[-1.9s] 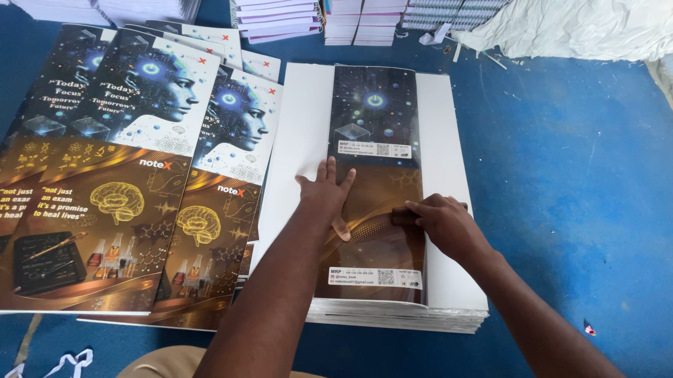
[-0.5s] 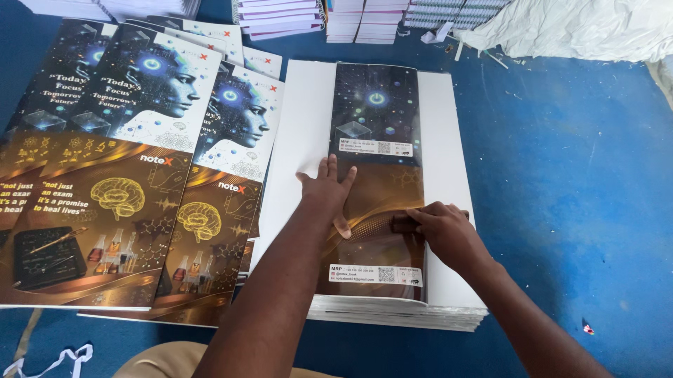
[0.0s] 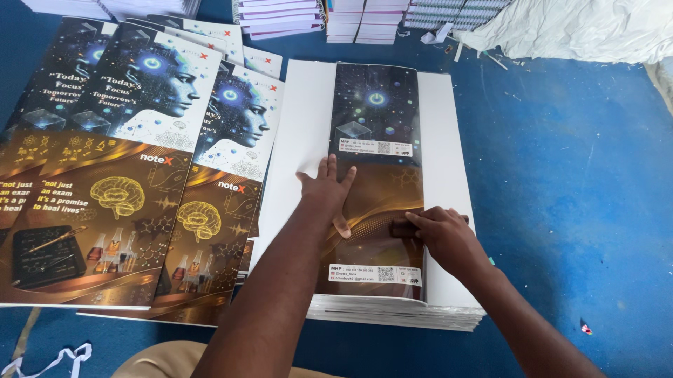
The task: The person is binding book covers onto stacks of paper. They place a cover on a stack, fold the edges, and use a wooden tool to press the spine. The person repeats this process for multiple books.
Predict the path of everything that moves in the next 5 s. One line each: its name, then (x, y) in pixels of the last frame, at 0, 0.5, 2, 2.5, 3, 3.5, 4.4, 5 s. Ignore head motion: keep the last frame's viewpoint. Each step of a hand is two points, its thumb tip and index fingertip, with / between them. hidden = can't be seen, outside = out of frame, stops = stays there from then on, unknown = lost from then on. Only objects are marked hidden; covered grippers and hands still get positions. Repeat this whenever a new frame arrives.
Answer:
brown wooden pressing tool: (421, 226) (420, 231) (420, 243) (420, 249) (421, 258) (421, 269) (424, 284) (424, 290)
right hand: (418, 229)/(409, 216) (416, 234)/(408, 221) (418, 246)/(407, 232) (418, 256)/(406, 238) (417, 265)/(405, 249) (415, 274)/(402, 262) (418, 288)/(402, 281) (420, 291)/(404, 283)

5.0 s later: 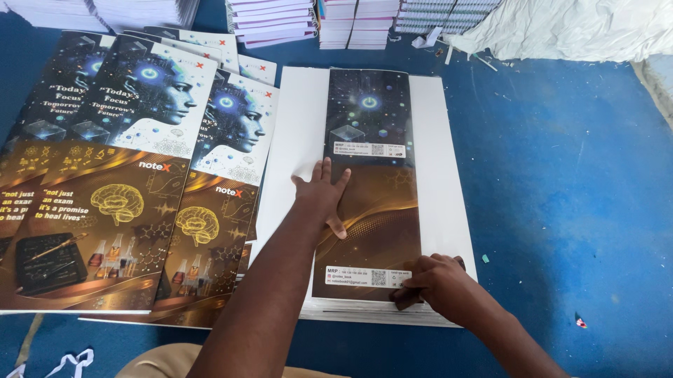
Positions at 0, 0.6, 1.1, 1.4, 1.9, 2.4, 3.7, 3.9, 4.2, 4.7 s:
brown wooden pressing tool: (419, 289) (418, 294) (416, 294) (418, 267) (466, 237) (485, 232) stops
right hand: (415, 290)/(399, 283) (416, 294)/(401, 289) (426, 301)/(413, 291) (424, 275)/(415, 260) (470, 224)/(464, 213) (492, 225)/(499, 210) (426, 221)/(432, 209) (425, 221)/(431, 208) (420, 223)/(423, 210) (420, 222)/(418, 210)

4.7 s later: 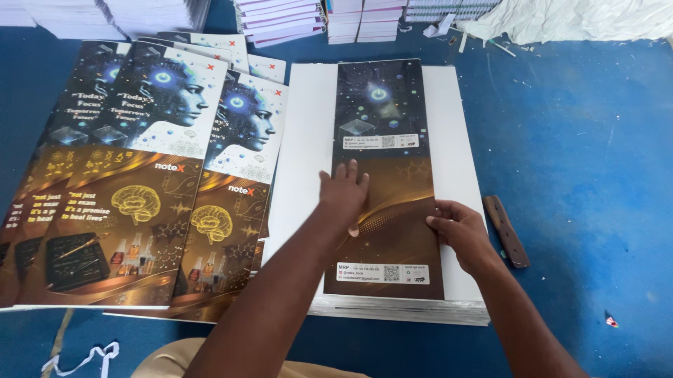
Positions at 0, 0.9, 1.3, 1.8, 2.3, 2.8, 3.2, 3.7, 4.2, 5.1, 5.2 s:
folded notebook with blue and brown cover: (382, 172) (382, 170) (380, 165) (369, 157) (345, 152) (305, 149) (279, 139) (202, 143) (175, 151) (127, 158) (127, 159)
left hand: (351, 237)/(365, 172) (452, 248)/(411, 173) (432, 208)/(408, 162) (402, 195)/(386, 148) (353, 186)/(342, 135) (291, 178)/(278, 114) (249, 176)/(240, 109) (167, 178)/(155, 120) (124, 201)/(133, 171) (129, 215)/(76, 189) (128, 213)/(77, 190)
right hand: (432, 219)/(430, 206) (444, 197)/(425, 202) (435, 206)/(422, 211) (434, 215)/(424, 209) (431, 216)/(422, 212) stops

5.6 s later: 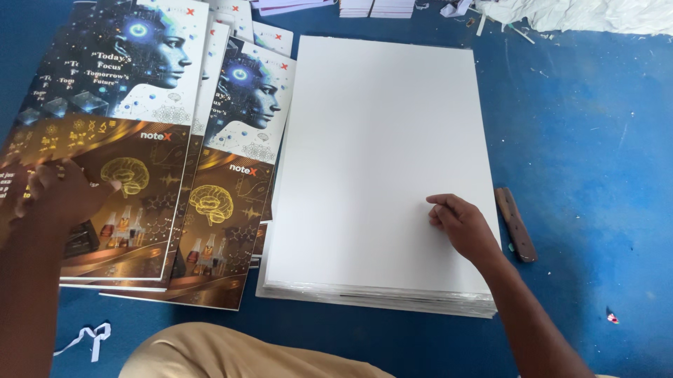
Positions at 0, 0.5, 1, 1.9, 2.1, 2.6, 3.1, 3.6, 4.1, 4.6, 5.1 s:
folded notebook with blue and brown cover: (116, 130) (104, 125) (89, 127) stops
left hand: (117, 185)/(64, 161) (91, 178)/(34, 157) (102, 178)/(32, 168) (143, 167)/(71, 136) (201, 147)/(169, 125) (308, 183)/(282, 162) (310, 194)/(282, 177) (297, 171)/(279, 160) (290, 172)/(280, 160) (291, 171)/(279, 165) (293, 172)/(275, 181)
right hand: (439, 206)/(429, 203) (438, 205)/(429, 202) (438, 206)/(429, 202) (438, 208)/(428, 204) (437, 208)/(428, 205) (437, 215)/(434, 203) (459, 212)/(479, 196) (455, 214)/(488, 212) (458, 216)/(497, 201) (460, 215)/(498, 198) (464, 215)/(497, 198)

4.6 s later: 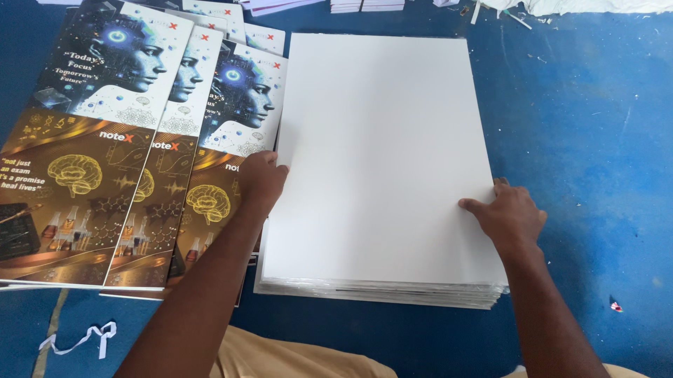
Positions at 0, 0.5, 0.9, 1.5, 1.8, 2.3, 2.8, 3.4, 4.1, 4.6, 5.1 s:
left hand: (287, 167)/(275, 161) (289, 168)/(271, 177) (287, 169)/(274, 172) (284, 171)/(277, 159) (282, 170)/(272, 153) stops
right hand: (460, 205)/(498, 187) (463, 205)/(497, 187) (460, 201)/(481, 194) (461, 207)/(486, 212) (467, 205)/(490, 200) (468, 204)/(482, 200) (471, 201)/(490, 187) (476, 197)/(497, 185) (484, 187)/(493, 179) (480, 183)/(483, 186) (472, 185)/(497, 187)

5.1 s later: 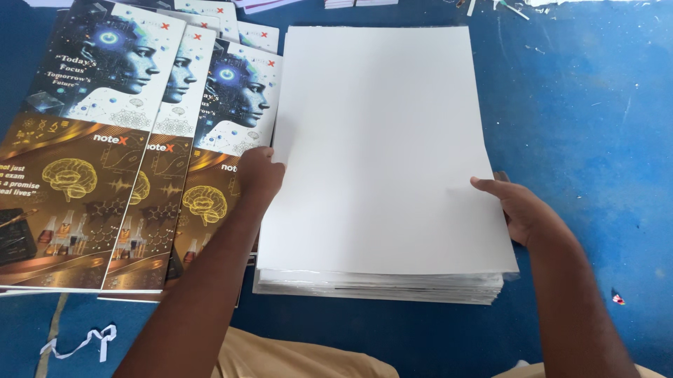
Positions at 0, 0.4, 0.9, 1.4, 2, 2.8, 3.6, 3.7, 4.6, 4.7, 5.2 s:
left hand: (281, 165)/(271, 153) (291, 161)/(271, 149) (406, 261)/(393, 207) (388, 262)/(410, 239) (341, 271)/(370, 235) (306, 265)/(336, 225) (276, 253)/(251, 199) (281, 257)/(256, 207) (285, 187)/(289, 188) (287, 188)/(291, 189) (278, 184)/(285, 184)
right hand: (474, 180)/(500, 182) (479, 186)/(484, 185) (486, 190)/(494, 198) (485, 191)/(490, 202) (484, 192)/(495, 200) (482, 192)/(494, 195) (484, 191)/(496, 193) (484, 190)/(493, 192) (478, 186)/(484, 193) stops

